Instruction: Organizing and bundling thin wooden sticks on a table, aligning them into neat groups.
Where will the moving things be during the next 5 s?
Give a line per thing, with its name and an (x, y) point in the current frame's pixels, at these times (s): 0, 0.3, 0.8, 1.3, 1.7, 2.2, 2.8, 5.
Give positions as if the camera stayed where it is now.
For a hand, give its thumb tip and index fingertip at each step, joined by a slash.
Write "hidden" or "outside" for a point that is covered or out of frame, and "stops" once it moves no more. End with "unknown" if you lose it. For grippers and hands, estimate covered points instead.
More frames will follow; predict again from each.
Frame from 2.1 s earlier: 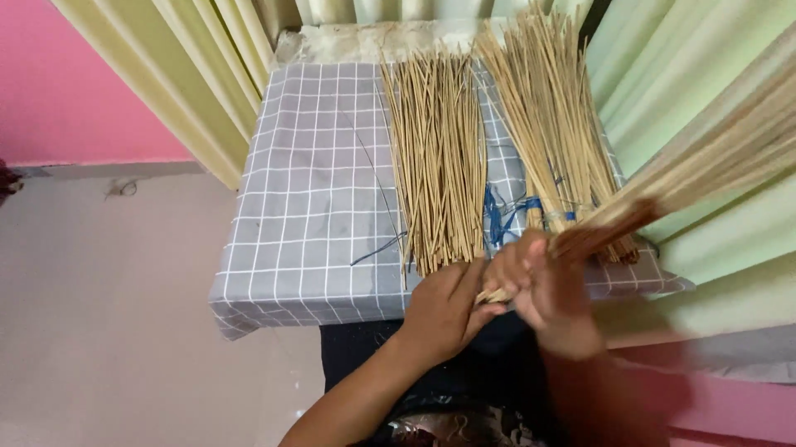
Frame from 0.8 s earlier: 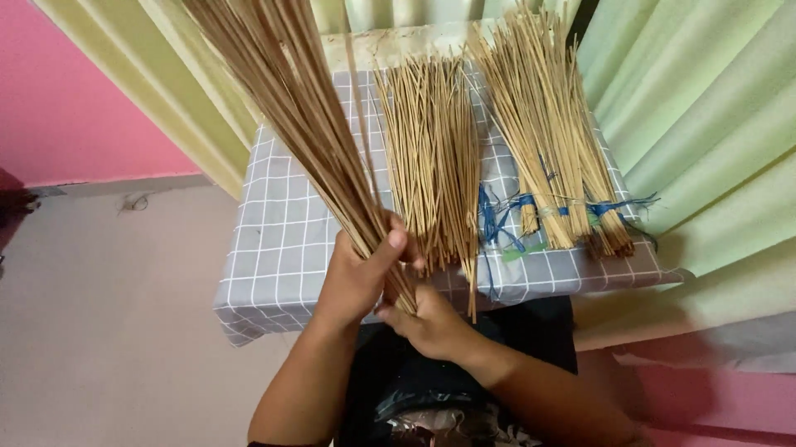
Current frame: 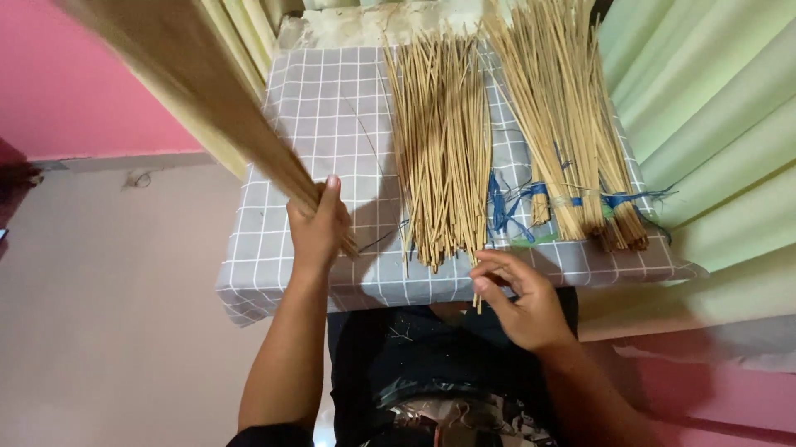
thick bundle of thin wooden sticks: (224, 106) (196, 182) (205, 215) (270, 301) (276, 322) (283, 334) (281, 337) (286, 323)
tangle of blue string: (499, 205) (499, 205) (499, 205) (499, 205) (499, 205) (499, 205) (480, 156) hidden
left hand: (341, 180)/(336, 198) (400, 255)/(397, 277) (402, 307)/(383, 320) (422, 327)/(438, 293) (371, 299)/(364, 286) (365, 299)/(359, 296) (360, 305)/(370, 282) (358, 294)/(349, 295)
right hand: (475, 284)/(473, 251) (395, 317)/(399, 273) (399, 366)/(391, 347) (429, 300)/(437, 307) (478, 218)/(484, 202) (418, 227)/(444, 183) (508, 147)/(506, 142) unknown

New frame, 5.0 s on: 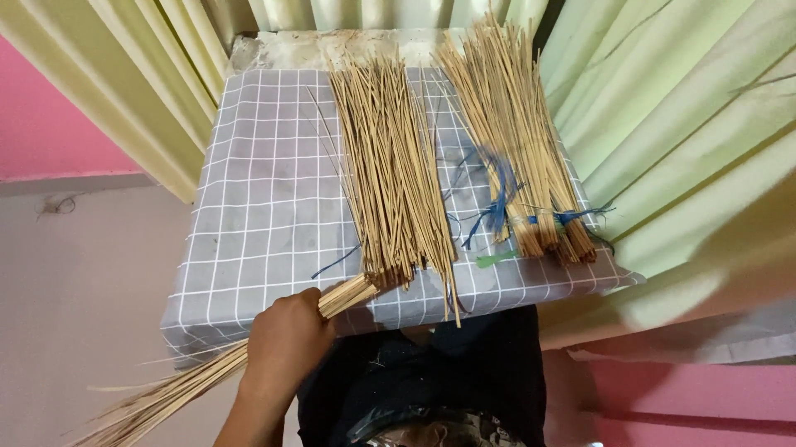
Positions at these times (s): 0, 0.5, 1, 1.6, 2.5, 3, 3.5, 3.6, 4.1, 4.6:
thick bundle of thin wooden sticks: (243, 355) (241, 353) (268, 275) (313, 256) (296, 255) (276, 268) (303, 269) (284, 268) (301, 275) (279, 272)
pale tying string: hidden hidden (497, 373) (374, 291) (465, 318) (410, 294) (441, 264) (436, 267) (443, 266) (435, 269)
left hand: (322, 320)/(312, 321) (321, 316)/(308, 317) (376, 253)/(364, 251) (426, 283)/(384, 241) (413, 206)/(410, 238) (419, 230)/(397, 251) (434, 263)/(418, 279) (433, 253)/(410, 272) (427, 270)/(413, 283) (420, 270)/(401, 277)

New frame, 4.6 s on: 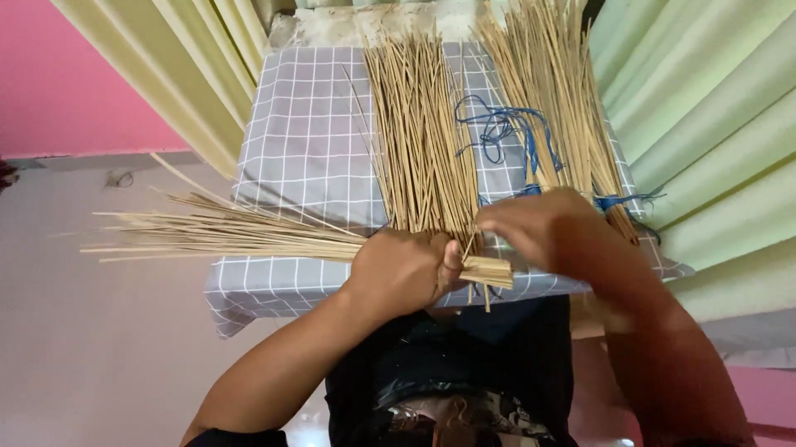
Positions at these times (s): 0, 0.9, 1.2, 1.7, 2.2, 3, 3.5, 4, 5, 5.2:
thick bundle of thin wooden sticks: (317, 246) (289, 251) (303, 263) (296, 262) (322, 264) (285, 254) (323, 256) (291, 255) (445, 162) (431, 166)
pale tying string: (469, 251) (449, 278) (452, 275) (459, 284) (470, 287) (444, 257) (467, 274) (448, 272) (494, 276) (477, 270)
left hand: (454, 250)/(434, 258) (445, 242)/(427, 263) (449, 248)/(427, 265) (452, 261)/(429, 274) (455, 268)/(435, 286) (430, 240)/(412, 249) (448, 257)/(433, 269) (446, 259)/(432, 260) (495, 293)/(498, 260) (476, 272)/(482, 256)
right hand: (499, 225)/(472, 222) (463, 303)/(437, 307) (455, 313)/(443, 320) (481, 302)/(466, 280) (498, 221)/(491, 223) (442, 306)/(438, 312) (491, 209)/(483, 204) (456, 292)/(450, 282) (508, 273)/(493, 271) (494, 270)/(479, 262)

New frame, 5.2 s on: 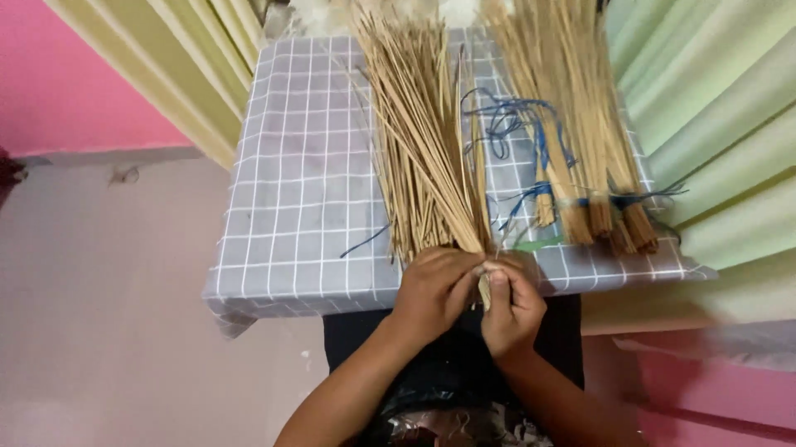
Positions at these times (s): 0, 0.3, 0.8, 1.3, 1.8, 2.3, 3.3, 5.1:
thick bundle of thin wooden sticks: (432, 161) (424, 189) (417, 187) (410, 194) (404, 197) (416, 192) (580, 92) (573, 124)
pale tying string: (481, 269) (463, 272) (473, 256) (445, 294) (450, 283) (458, 269) (613, 201) (588, 197)
left hand: (480, 272)/(486, 255) (456, 255)/(461, 246) (461, 265)/(466, 259) (445, 286)/(454, 279) (432, 284)/(458, 270) (407, 269)/(420, 260) (384, 239)/(377, 222) (413, 183)/(384, 170)
right hand: (500, 270)/(484, 261) (482, 262)/(473, 249) (470, 262)/(458, 244) (462, 284)/(453, 286) (462, 294)/(450, 283) (504, 271)/(495, 268) (607, 224)/(633, 172) unknown

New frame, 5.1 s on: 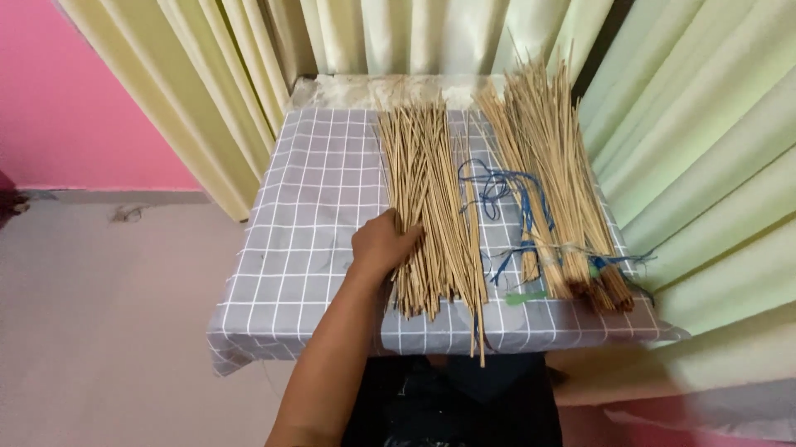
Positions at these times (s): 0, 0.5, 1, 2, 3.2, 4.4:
small handful of thin wooden sticks: (403, 205) (404, 204) (398, 191) (358, 120) (471, 162) (438, 160)
left hand: (421, 227)/(393, 214) (410, 223)/(405, 219) (398, 215)/(395, 202) (376, 165)/(387, 152) (454, 227)/(459, 237) (441, 219)/(447, 216)

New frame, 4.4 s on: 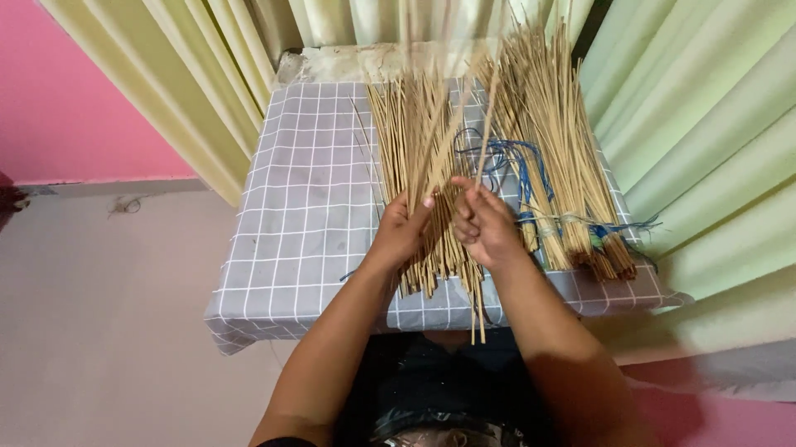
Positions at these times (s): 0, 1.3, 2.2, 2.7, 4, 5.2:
small handful of thin wooden sticks: (423, 137) (442, 143) (423, 140) (451, 146) stops
left hand: (429, 199)/(436, 195) (437, 206)/(440, 214) (421, 195)/(419, 192) (436, 206)/(446, 211) (440, 208)/(442, 225) (438, 208)/(439, 221)
right hand: (474, 188)/(461, 181) (454, 196)/(452, 199) (490, 180)/(474, 186) (450, 196)/(455, 199) (473, 185)/(467, 193) (478, 178)/(467, 206)

